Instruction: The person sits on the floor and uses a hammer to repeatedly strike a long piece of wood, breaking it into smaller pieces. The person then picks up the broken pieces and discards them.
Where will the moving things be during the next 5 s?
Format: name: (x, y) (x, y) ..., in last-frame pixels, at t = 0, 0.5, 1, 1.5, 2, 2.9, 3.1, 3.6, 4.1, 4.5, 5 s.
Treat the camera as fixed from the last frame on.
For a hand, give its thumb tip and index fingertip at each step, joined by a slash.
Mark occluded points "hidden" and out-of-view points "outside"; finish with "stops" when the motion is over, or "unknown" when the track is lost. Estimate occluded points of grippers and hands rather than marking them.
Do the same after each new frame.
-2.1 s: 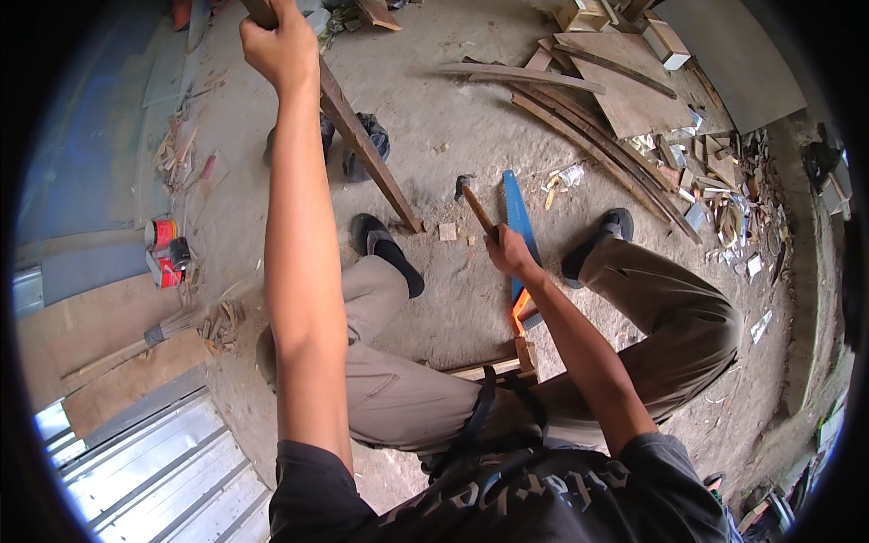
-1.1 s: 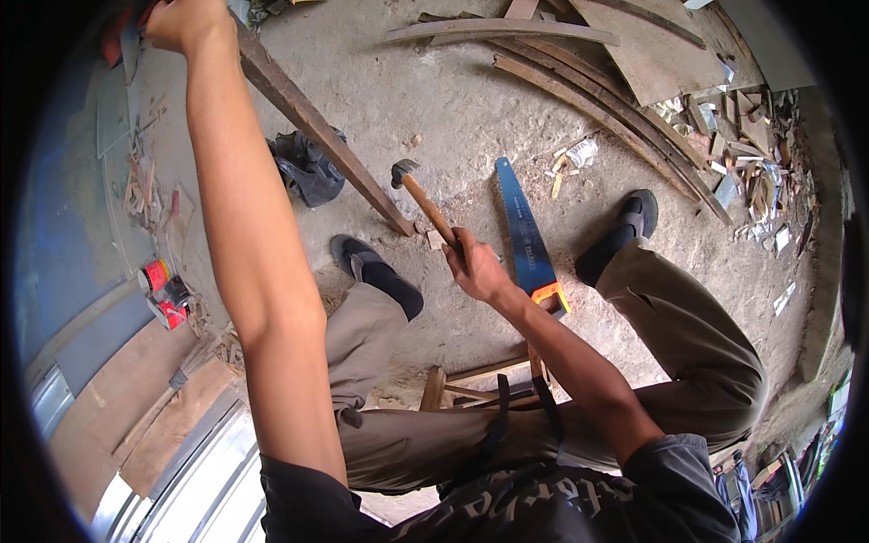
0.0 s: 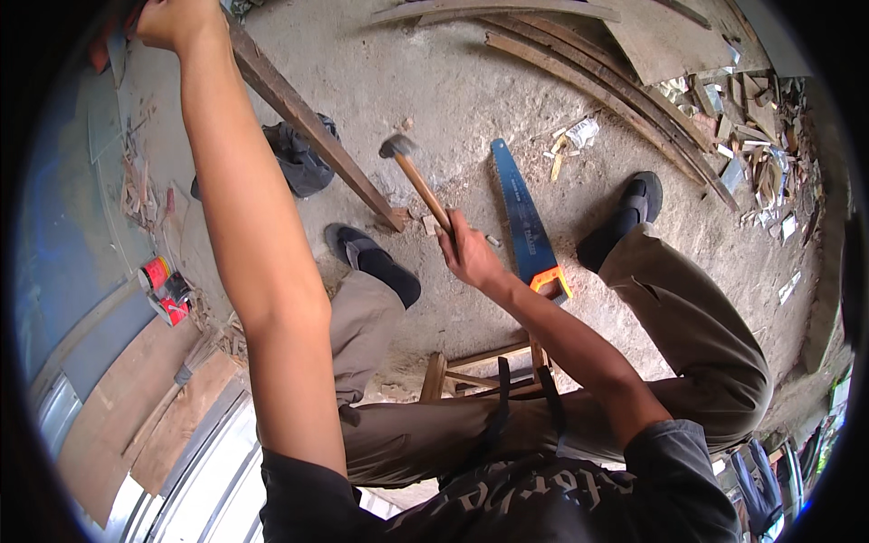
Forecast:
long dark wooden beam: (288, 105) (264, 111) (278, 104) (276, 115) (239, 149) (302, 245) (326, 227) (344, 233) (361, 207) (378, 171) (385, 163)
claw hammer with wooden handle: (422, 190) (449, 189) (435, 199) (418, 208) (448, 183) (469, 147) (480, 149) (496, 167) (560, 99) (543, 60) (557, 51)
right hand: (441, 242)/(448, 234) (464, 229)/(471, 217) (454, 240)/(460, 227) (441, 248)/(447, 234) (458, 221)/(471, 216) (471, 183)/(484, 182) (482, 180)/(495, 177) (501, 203)/(510, 202) (549, 145)/(562, 139) (562, 95)/(563, 84) (567, 94)/(571, 84)

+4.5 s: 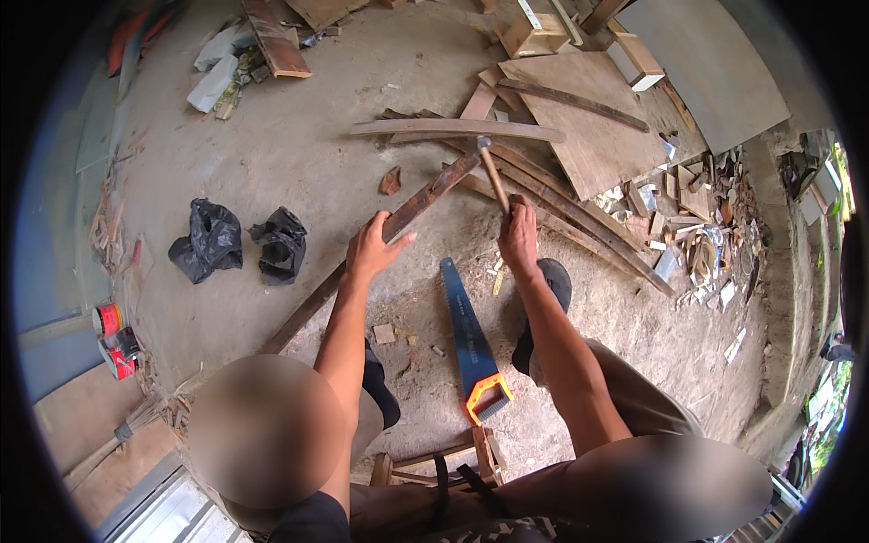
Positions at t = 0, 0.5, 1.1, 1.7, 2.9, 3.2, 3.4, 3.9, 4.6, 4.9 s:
claw hammer with wooden handle: (496, 181) (509, 172) (493, 185) (495, 194) (490, 188) (488, 174) (481, 160) (474, 156) (466, 181) (472, 165)
light brown wooden slat: (547, 219) (547, 219) (535, 249) (451, 235) stops
left hand: (410, 232)/(387, 213) (409, 226)/(389, 211) (406, 225)/(387, 214) (409, 228)/(386, 220) (390, 212)/(385, 207) stops
right hand: (509, 213)/(511, 203) (514, 212)/(519, 202) (497, 223)/(505, 214) (494, 229)/(505, 219) (488, 221)/(489, 238) (493, 203)/(494, 222) (496, 176)/(499, 198) (487, 175)/(492, 196) (486, 205)/(500, 206) (490, 185)/(496, 204)

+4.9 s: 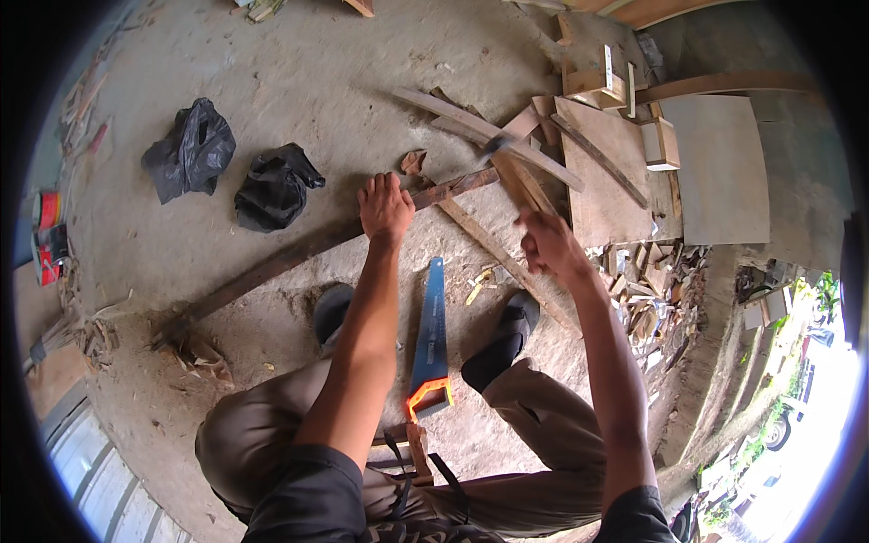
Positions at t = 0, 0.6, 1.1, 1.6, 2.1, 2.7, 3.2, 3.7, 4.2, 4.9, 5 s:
claw hammer with wooden handle: (515, 187) (528, 170) (471, 226) (533, 173) (514, 188) (508, 195) (543, 180) (523, 181) (504, 190) (526, 173) (525, 175)
right hand: (526, 213)/(520, 231) (524, 201)/(518, 218) (496, 245)/(494, 261) (538, 196)/(526, 212) (534, 209)/(524, 225) (522, 219)/(514, 237) (542, 211)/(530, 225) (533, 214)/(526, 230) (525, 219)/(518, 237) (536, 207)/(528, 225) (525, 215)/(519, 231)

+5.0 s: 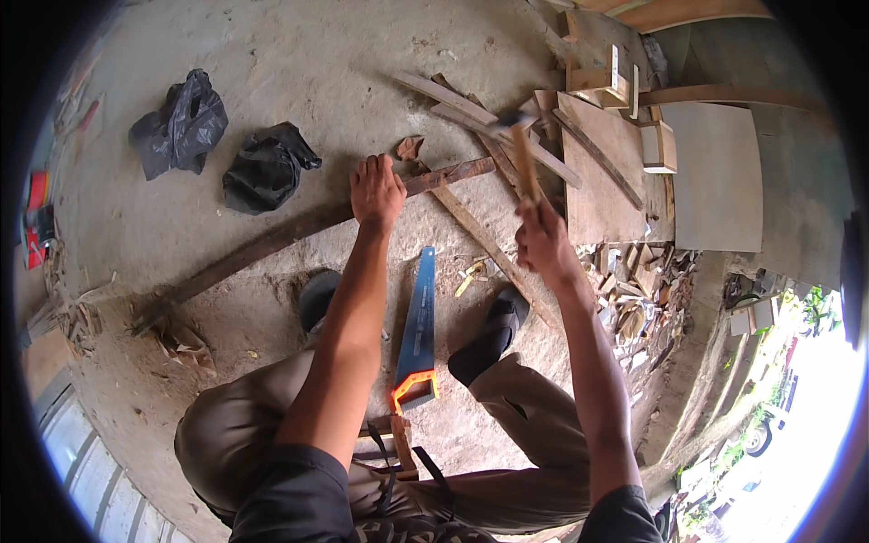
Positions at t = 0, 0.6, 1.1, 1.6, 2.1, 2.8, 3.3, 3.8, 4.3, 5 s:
claw hammer with wooden handle: (525, 168) (523, 171) (546, 155) (508, 183) (536, 179) (507, 171) (510, 234) (480, 262) (456, 247) (457, 251)
left hand: (390, 175)/(387, 164) (393, 173)/(387, 165) (391, 173)/(385, 165) (392, 173)/(384, 166) (389, 177)/(386, 168) (392, 175)/(387, 169) (417, 192)/(396, 184) (398, 205)/(388, 187) (398, 202)/(379, 194) (405, 204)/(382, 189)
right hand: (523, 209)/(516, 225) (523, 203)/(522, 220) (545, 187)/(532, 207) (528, 207)/(524, 226) (554, 187)/(544, 210) (524, 191)/(522, 210) (499, 270)/(488, 281) (455, 290)/(455, 297) (447, 279)/(428, 287) (447, 280)/(427, 290)

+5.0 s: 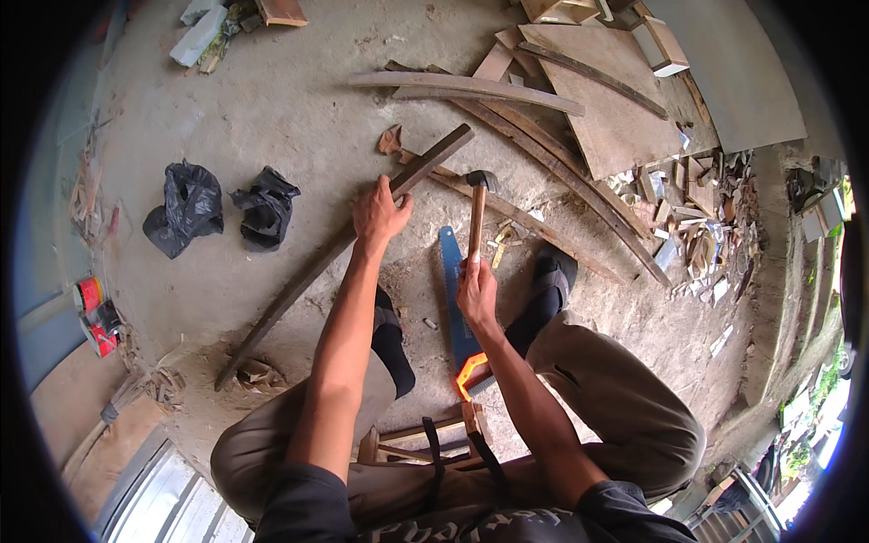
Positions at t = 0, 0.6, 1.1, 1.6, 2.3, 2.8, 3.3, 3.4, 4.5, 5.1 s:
claw hammer with wooden handle: (477, 223) (456, 216) (462, 203) (474, 198) (495, 201) (524, 196) (488, 210) (513, 204) (494, 211) (486, 217)
right hand: (474, 256)/(460, 270) (455, 253)/(460, 262) (460, 238)/(459, 255) (474, 233)/(469, 261) (513, 219)/(503, 241) (528, 215)/(507, 230) (496, 234)/(477, 255) (514, 226)/(492, 243) (507, 232)/(498, 258) (489, 248)/(478, 274)

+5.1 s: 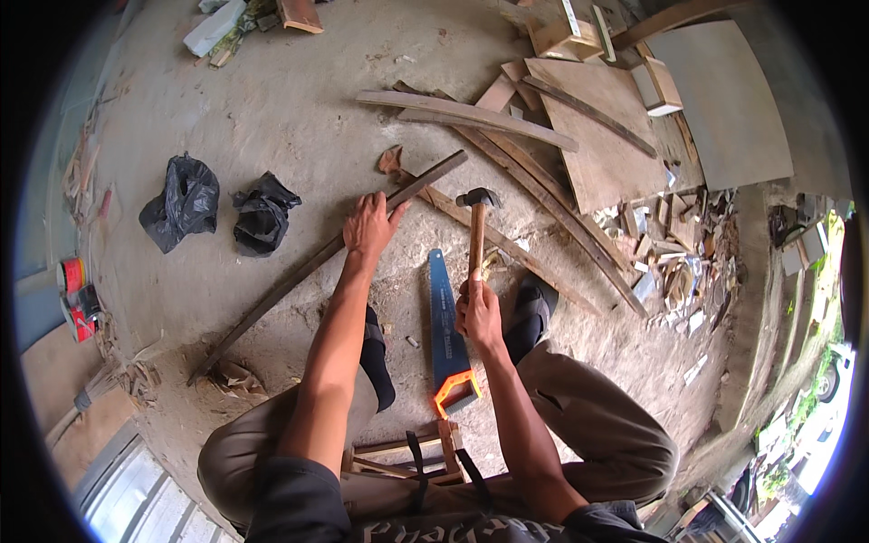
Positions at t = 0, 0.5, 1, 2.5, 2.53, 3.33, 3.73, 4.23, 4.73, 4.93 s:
long dark wooden beam: (322, 254) (328, 257) (320, 242) (302, 260) (301, 261) (330, 242) (341, 239) (342, 247) stops
claw hammer with wooden handle: (477, 242) (466, 243) (473, 235) (478, 198) (477, 198) (482, 189) (503, 195) (482, 220) (475, 215) (484, 218)
light brown wooden slat: (506, 244) (506, 244) (506, 244) (492, 229) (491, 228) (489, 219) (496, 235) stops
left hand: (406, 204)/(379, 200) (414, 206)/(389, 195) (395, 189)/(370, 182) (383, 205)/(361, 192) (382, 206)/(359, 194) (405, 187)/(379, 180) (415, 183)/(389, 174) (413, 193)/(397, 184) (417, 188)/(394, 176) (417, 187)/(394, 173)
right hand: (478, 271)/(465, 295) (460, 279)/(451, 296) (456, 271)/(473, 270) (487, 234)/(500, 223) (487, 234)/(500, 223) (486, 223)/(503, 219) (490, 232)/(504, 230) (481, 259)/(491, 260) (478, 252)/(490, 248) (477, 253)/(489, 250)

